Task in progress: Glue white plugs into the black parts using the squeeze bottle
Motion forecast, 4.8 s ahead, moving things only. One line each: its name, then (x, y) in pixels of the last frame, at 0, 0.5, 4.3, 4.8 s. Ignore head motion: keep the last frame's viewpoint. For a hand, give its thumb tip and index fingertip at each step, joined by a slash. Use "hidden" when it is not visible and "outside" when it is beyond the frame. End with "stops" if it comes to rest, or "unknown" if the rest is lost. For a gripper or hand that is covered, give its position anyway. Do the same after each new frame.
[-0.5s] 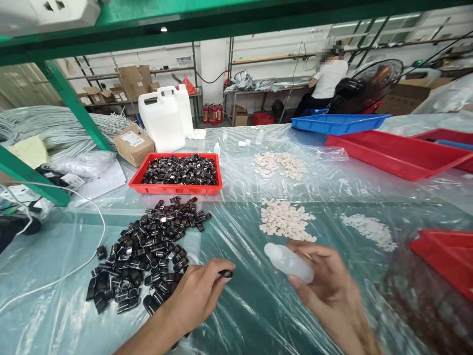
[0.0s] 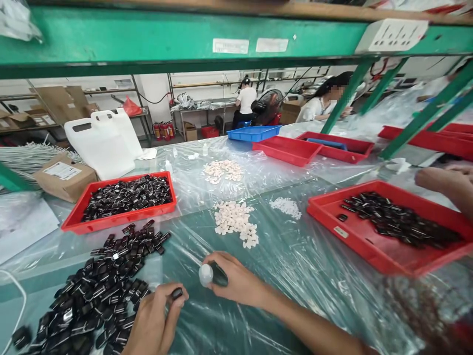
black plastic part: (176, 294) (176, 298) (206, 323) (210, 322)
small white plug: hidden (246, 237) (208, 318) hidden
left hand: (179, 302)/(182, 292) (179, 302)/(184, 300) (207, 328)/(209, 325) unknown
right hand: (215, 283)/(202, 272) (241, 227)/(252, 240) (218, 336)/(201, 319) (221, 347)/(205, 337)

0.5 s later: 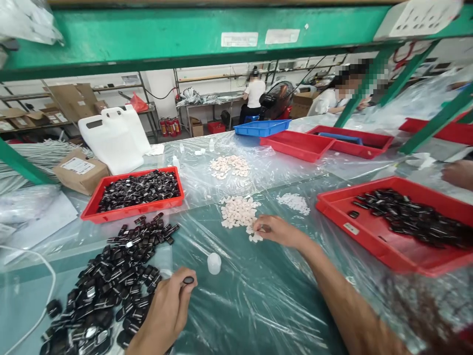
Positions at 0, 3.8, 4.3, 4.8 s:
black plastic part: (188, 281) (215, 304) (218, 305) (202, 282)
small white plug: (254, 230) (217, 299) hidden hidden
left hand: (190, 284)/(195, 283) (217, 308)/(218, 307) unknown
right hand: (249, 220)/(260, 233) (227, 316)/(211, 298) (229, 326)/(214, 317) (238, 249)/(228, 251)

